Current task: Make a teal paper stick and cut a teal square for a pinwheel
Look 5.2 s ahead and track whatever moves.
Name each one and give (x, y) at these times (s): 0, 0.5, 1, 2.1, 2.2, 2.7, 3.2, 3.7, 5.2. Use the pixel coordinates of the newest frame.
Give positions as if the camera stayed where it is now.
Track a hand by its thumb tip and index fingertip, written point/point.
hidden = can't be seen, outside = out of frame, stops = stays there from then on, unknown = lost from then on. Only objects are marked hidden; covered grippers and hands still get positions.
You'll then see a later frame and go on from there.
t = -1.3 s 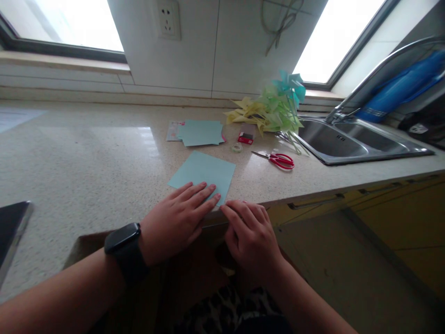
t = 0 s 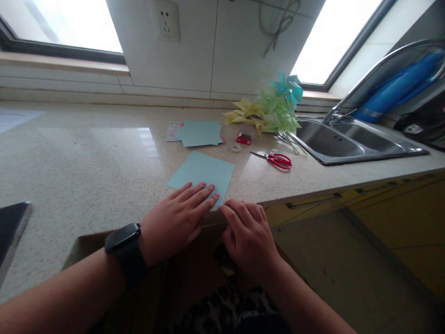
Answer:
left hand: (197, 220)/(220, 198) (197, 220)/(220, 198) (197, 219)/(219, 199) (199, 220)/(214, 194) (199, 220)/(212, 191) (199, 219)/(212, 190) (200, 220)/(213, 197) stops
right hand: (230, 224)/(220, 209) (231, 223)/(219, 205) (230, 222)/(219, 202) (225, 219)/(216, 197) (225, 218)/(216, 196) (223, 216)/(215, 194) (226, 219)/(216, 201) (229, 219)/(216, 201) (224, 219)/(217, 200)

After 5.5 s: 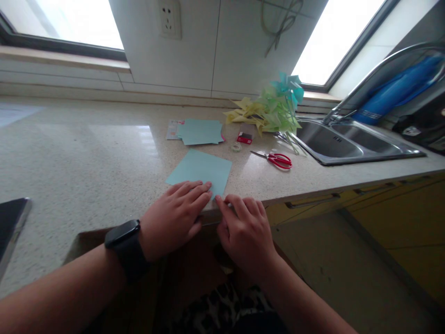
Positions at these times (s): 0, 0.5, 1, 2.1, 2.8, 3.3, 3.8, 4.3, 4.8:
right hand: (224, 216)/(216, 197) (222, 213)/(215, 192) (220, 211)/(214, 189) (224, 211)/(215, 189) (221, 216)/(214, 198) (218, 217)/(212, 194) (212, 214)/(209, 189) (210, 217)/(208, 187) (215, 215)/(210, 187)

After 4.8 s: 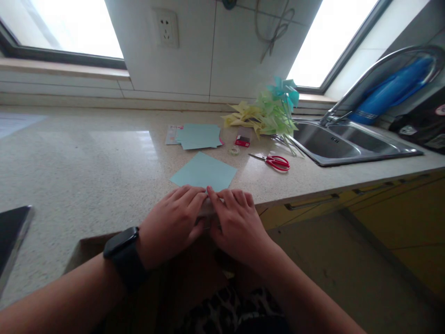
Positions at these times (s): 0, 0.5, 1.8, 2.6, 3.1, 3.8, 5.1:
right hand: (214, 219)/(209, 191) (220, 216)/(212, 195) (219, 216)/(212, 194) (222, 222)/(214, 211) (223, 223)/(213, 207) (226, 224)/(215, 208) (225, 218)/(214, 202)

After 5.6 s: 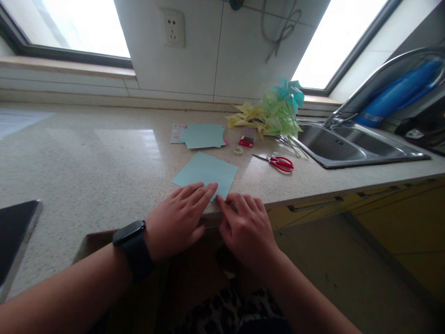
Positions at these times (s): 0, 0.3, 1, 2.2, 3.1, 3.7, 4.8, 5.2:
right hand: (225, 216)/(217, 197) (225, 216)/(217, 193) (217, 218)/(215, 188) (211, 219)/(214, 183) (217, 218)/(211, 195) (215, 221)/(210, 194) (208, 221)/(208, 190) (209, 217)/(209, 190)

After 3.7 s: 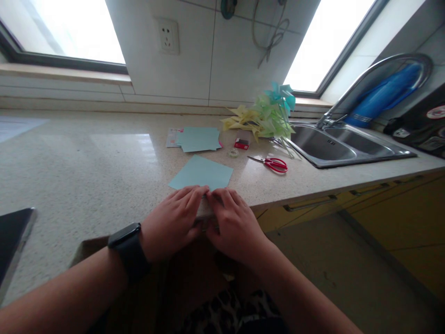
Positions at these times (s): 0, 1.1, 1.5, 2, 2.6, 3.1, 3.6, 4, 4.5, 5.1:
teal square paper sheet: (201, 177) (201, 177) (201, 178) (201, 177) (210, 184) (212, 182) stops
left hand: (201, 220)/(212, 194) (199, 221)/(211, 192) (201, 221)/(211, 193) (201, 220)/(209, 193) (200, 225)/(215, 206) (200, 222)/(215, 204) (210, 230)/(223, 204) (216, 231)/(222, 203) (217, 224)/(222, 201) (216, 220)/(220, 198)
right hand: (211, 223)/(206, 196) (205, 223)/(204, 192) (205, 219)/(205, 193) (210, 217)/(208, 192) (228, 220)/(218, 208) (235, 218)/(221, 202) (233, 219)/(220, 203) (234, 217)/(220, 201) (252, 193)/(242, 183) (242, 200)/(230, 189)

